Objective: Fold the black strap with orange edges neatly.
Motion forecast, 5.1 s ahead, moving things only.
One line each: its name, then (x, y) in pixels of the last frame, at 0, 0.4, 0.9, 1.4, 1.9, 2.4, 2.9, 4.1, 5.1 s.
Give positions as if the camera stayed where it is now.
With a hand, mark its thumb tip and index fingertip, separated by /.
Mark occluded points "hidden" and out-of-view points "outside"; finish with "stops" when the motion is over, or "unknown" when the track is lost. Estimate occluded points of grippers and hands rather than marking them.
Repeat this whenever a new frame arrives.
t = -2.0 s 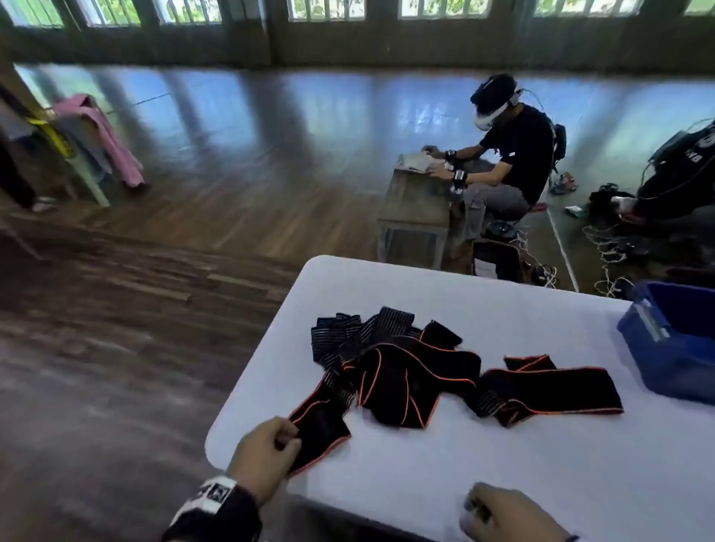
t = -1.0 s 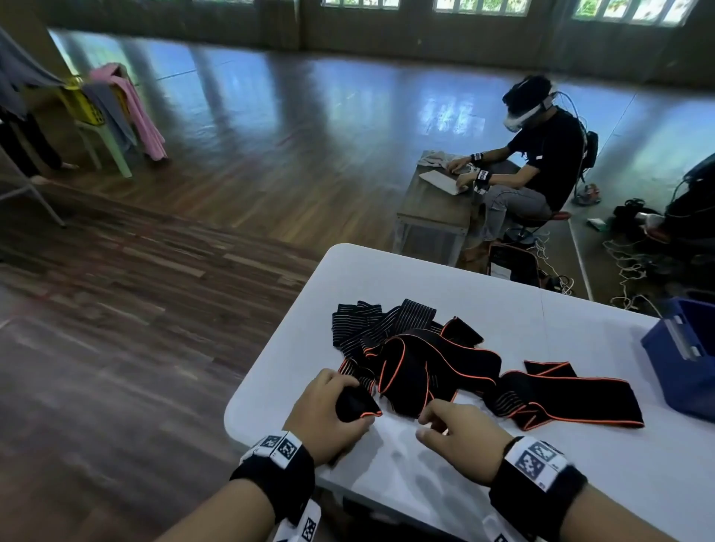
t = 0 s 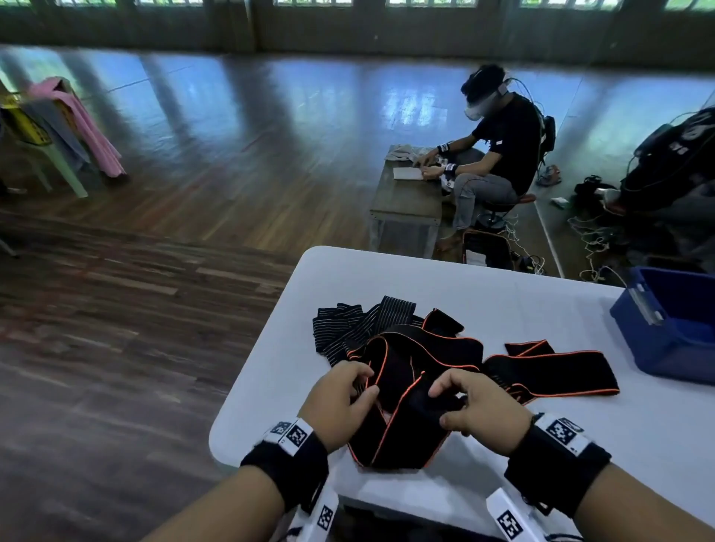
black strap with orange edges: (404, 430) (423, 442) (441, 449) (440, 401) (477, 369) (566, 316) (633, 341) (619, 343) outside
left hand: (376, 387)/(375, 372) (414, 343)/(411, 331) (427, 341)/(422, 342) (415, 271)/(433, 270) (447, 235)/(469, 228) (542, 219)/(536, 243) (599, 264)/(606, 269) (591, 263)/(615, 264) outside
right hand: (445, 423)/(433, 399) (495, 431)/(473, 410) (523, 447)/(502, 423) (534, 394)/(516, 368) (540, 309)/(543, 304) (607, 275)/(592, 282) (668, 294)/(662, 303) (668, 294)/(675, 265) outside

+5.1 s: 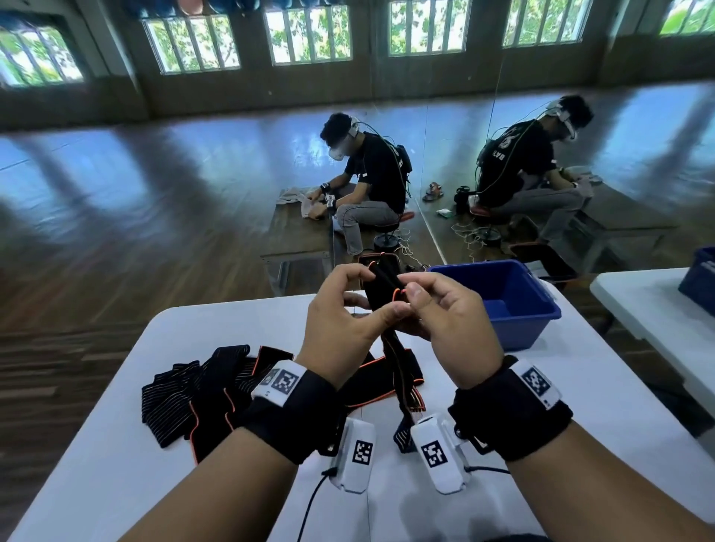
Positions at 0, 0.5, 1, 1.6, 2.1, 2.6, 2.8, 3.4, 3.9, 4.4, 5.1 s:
black strap with orange edges: (393, 330) (405, 332) (409, 355) (425, 344) (388, 340) (391, 344) (388, 340) (388, 294) (396, 386) (409, 399) (409, 399)
black strap with orange edges: (374, 380) (374, 380) (366, 382) (359, 383) (312, 381) (301, 388) stops
left hand: (409, 303)/(376, 279) (423, 318)/(400, 278) (397, 293)/(394, 271) (345, 423)/(343, 396) (290, 429)/(288, 402) (353, 315)/(349, 308) (371, 297)/(369, 278) (371, 313)/(369, 296) (396, 471)/(396, 446) (394, 448)/(387, 472) (397, 451)/(385, 456)
right hand: (413, 288)/(400, 280) (437, 282)/(429, 274) (417, 297)/(433, 249) (438, 300)/(437, 262) (399, 296)/(397, 259) (399, 296)/(399, 261) (394, 285)/(394, 249) (396, 317)/(394, 299) (430, 463)/(414, 443) (424, 452)/(434, 440) (422, 448)/(424, 436)

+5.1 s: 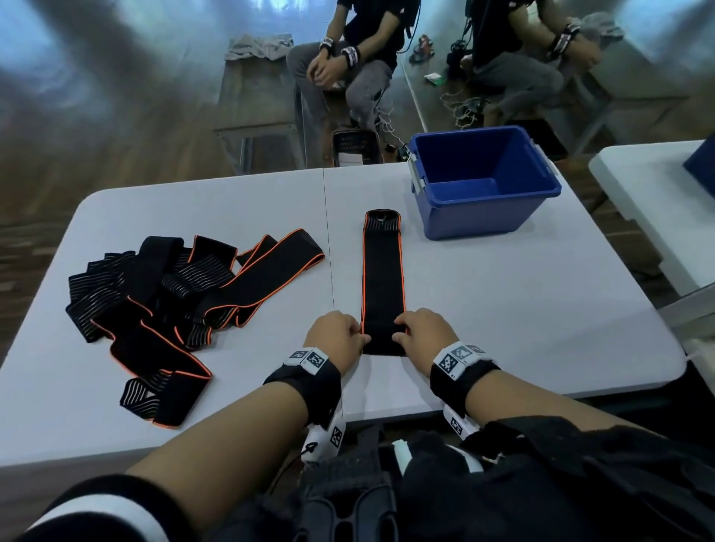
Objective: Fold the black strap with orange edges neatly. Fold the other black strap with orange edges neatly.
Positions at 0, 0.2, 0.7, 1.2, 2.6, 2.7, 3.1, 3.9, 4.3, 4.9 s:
black strap with orange edges: (383, 284) (383, 284) (382, 289) (378, 295) (379, 303) (379, 302) (380, 300) (390, 294) (448, 267) (448, 266)
left hand: (368, 333)/(356, 338) (364, 333)/(367, 321) (372, 330)/(362, 346) (373, 337)/(352, 335) (370, 323)/(358, 342) (365, 324)/(350, 320) (353, 331)/(357, 303) (374, 288)/(371, 286) (441, 269)/(434, 266) (370, 292)/(361, 290)
right hand: (394, 330)/(396, 318) (386, 349)/(398, 321) (400, 329)/(427, 341) (402, 330)/(418, 323) (397, 321)/(412, 314) (399, 322)/(405, 312) (394, 336)/(398, 308) (411, 294)/(417, 291) (474, 277)/(477, 264) (413, 290)/(409, 278)

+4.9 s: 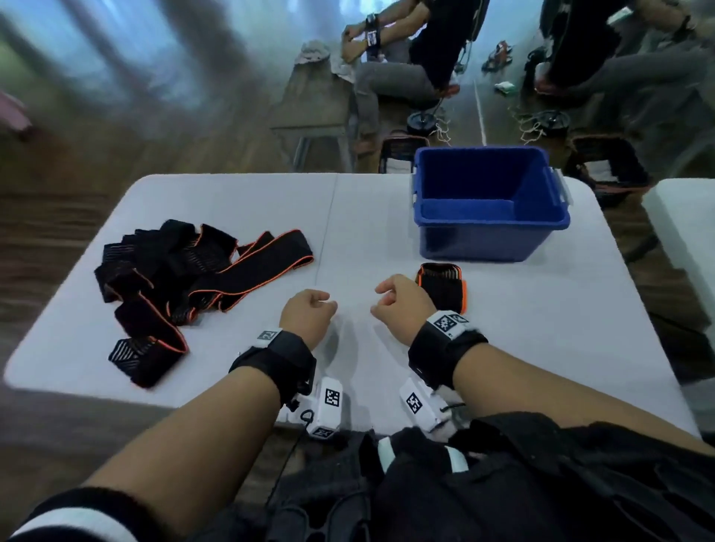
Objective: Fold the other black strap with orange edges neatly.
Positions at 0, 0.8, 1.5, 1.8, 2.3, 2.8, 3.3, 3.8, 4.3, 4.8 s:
black strap with orange edges: (145, 321) (146, 330) (141, 332) (118, 283) (74, 185) (205, 220) (265, 212) (305, 207) (299, 212) (304, 218)
left hand: (334, 302)/(330, 298) (105, 361)/(107, 354) (80, 308)/(77, 309) (44, 223)/(41, 216) outside (79, 16)/outside (200, 53)/(217, 56) (251, 113)/(219, 107) (259, 119)/(249, 109) (284, 158)/(289, 123)
right hand: (376, 307)/(376, 294) (187, 308)/(180, 304) (155, 304)/(163, 285) (105, 224)/(132, 218) (83, 89)/(80, 66) (165, 86)/(153, 65) (213, 65)/(217, 56) (285, 73)/(306, 69) (281, 134)/(293, 123) (301, 131)/(310, 108)

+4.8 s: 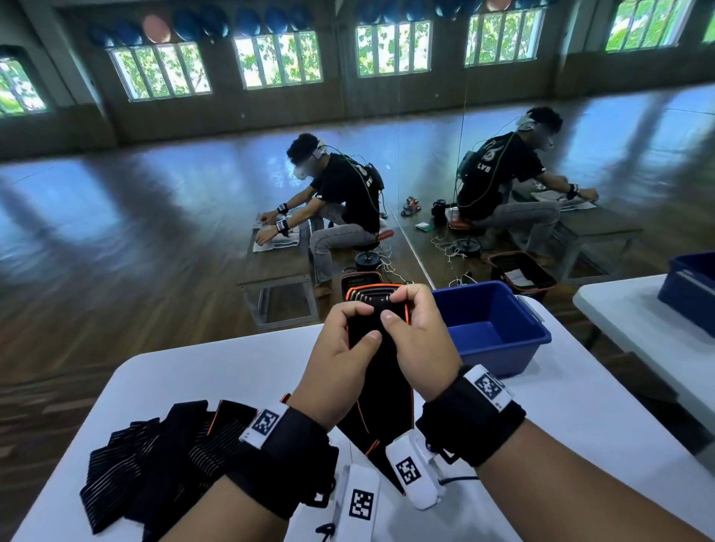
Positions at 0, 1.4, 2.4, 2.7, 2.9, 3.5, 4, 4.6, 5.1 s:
black strap with orange edges: (380, 380) (371, 461) (372, 458) (375, 460) (374, 460) (376, 463) (375, 461) (376, 453) (372, 459)
left hand: (374, 337)/(375, 311) (339, 404)/(353, 387) outside/(373, 541) outside/(375, 541) outside/(375, 534) outside/(367, 533) outside/(375, 534) (368, 507)/(367, 517) (368, 520)/(361, 536)
right hand: (385, 316)/(390, 299) (390, 539)/(401, 499) outside/(405, 535) outside outside (396, 535)/(409, 508) outside/(406, 539) (401, 497)/(410, 510) (397, 501)/(396, 503)

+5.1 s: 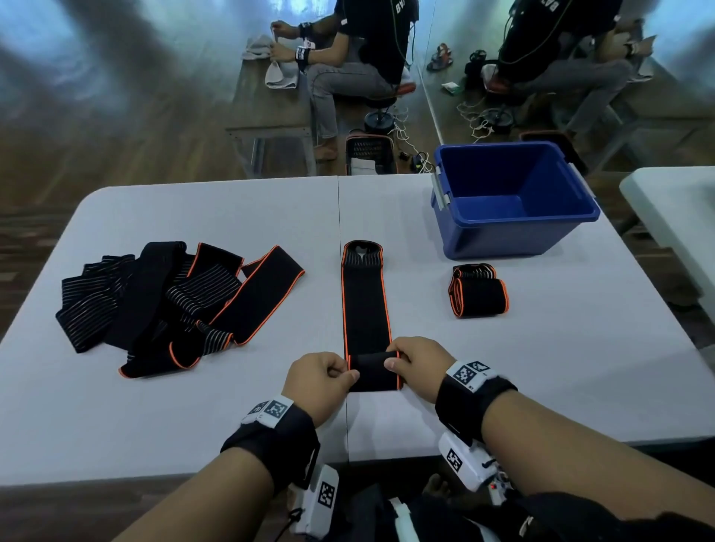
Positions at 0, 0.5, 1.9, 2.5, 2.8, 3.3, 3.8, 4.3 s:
black strap with orange edges: (366, 318) (357, 321) (359, 307) (358, 308) (355, 305) (361, 297) (366, 289) (406, 293)
left hand: (355, 370)/(347, 383) (354, 378)/(343, 358) (348, 349)/(344, 368) (352, 341)/(350, 326) (339, 350)/(352, 329) (345, 333)/(339, 303) (346, 300)/(338, 303) (385, 300)/(381, 304)
right hand: (387, 358)/(386, 359) (383, 357)/(382, 359) (379, 342)/(391, 358) (378, 333)/(388, 319) (367, 340)/(377, 323) (384, 332)/(384, 311) (385, 306)/(395, 299) (432, 312)/(427, 307)

